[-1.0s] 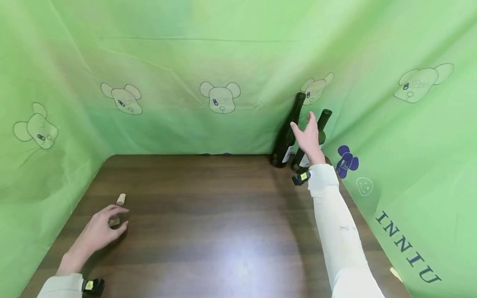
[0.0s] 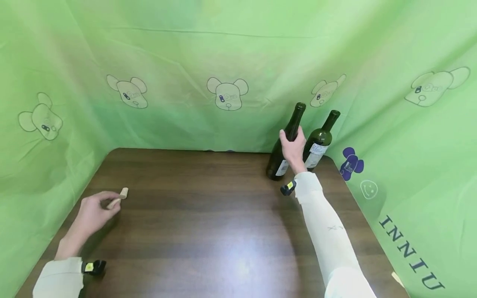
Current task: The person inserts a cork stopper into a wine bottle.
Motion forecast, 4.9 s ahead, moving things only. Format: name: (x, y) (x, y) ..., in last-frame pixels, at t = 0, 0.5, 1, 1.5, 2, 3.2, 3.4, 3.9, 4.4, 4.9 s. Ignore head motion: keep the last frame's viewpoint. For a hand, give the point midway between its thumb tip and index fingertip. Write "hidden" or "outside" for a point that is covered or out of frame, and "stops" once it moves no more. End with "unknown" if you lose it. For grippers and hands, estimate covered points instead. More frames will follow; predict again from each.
tall tapered dark green wine bottle: (284, 147) (249, 160) (231, 166) (224, 170) stops
beige cork stopper: (113, 204) (170, 144) (216, 118) (229, 124) stops
left hand: (122, 201) (175, 145) (220, 116) (233, 118) (239, 117) (239, 123) (239, 124) (239, 126) (237, 130) (240, 125)
right hand: (289, 130) (250, 143) (228, 154) (222, 156) stops

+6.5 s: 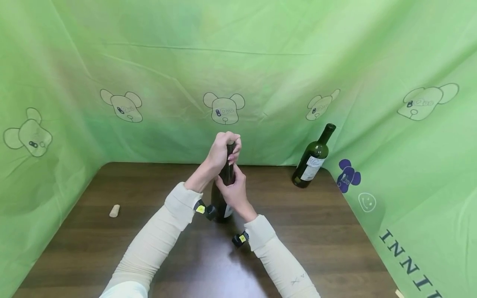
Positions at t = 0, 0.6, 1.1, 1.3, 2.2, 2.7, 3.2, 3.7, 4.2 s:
tall tapered dark green wine bottle: (224, 185) (225, 183) (225, 184) (225, 183) (225, 184) (225, 184) (223, 188) (192, 177) (156, 146)
beige cork stopper: (230, 142) (231, 139) hidden hidden hidden hidden (229, 141) (185, 128) (144, 100)
left hand: (240, 144) (236, 142) (237, 144) (237, 144) (238, 143) (239, 144) (240, 158) (201, 147) (157, 117)
right hand: (223, 173) (223, 173) (223, 173) (222, 173) (223, 173) (223, 173) (223, 177) (271, 176) (310, 178)

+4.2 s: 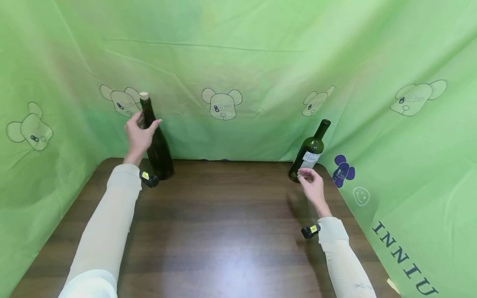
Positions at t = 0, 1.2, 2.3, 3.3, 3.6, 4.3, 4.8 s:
shouldered green wine bottle with white label: (309, 153) (306, 156) (240, 174) (234, 175) stops
beige cork stopper: hidden (113, 205) (204, 143) (240, 133) stops
left hand: (157, 113) (119, 205) (207, 142) (249, 133) (249, 133) (249, 136) (249, 137)
right hand: (306, 173) (314, 138) (238, 156) (230, 158) stops

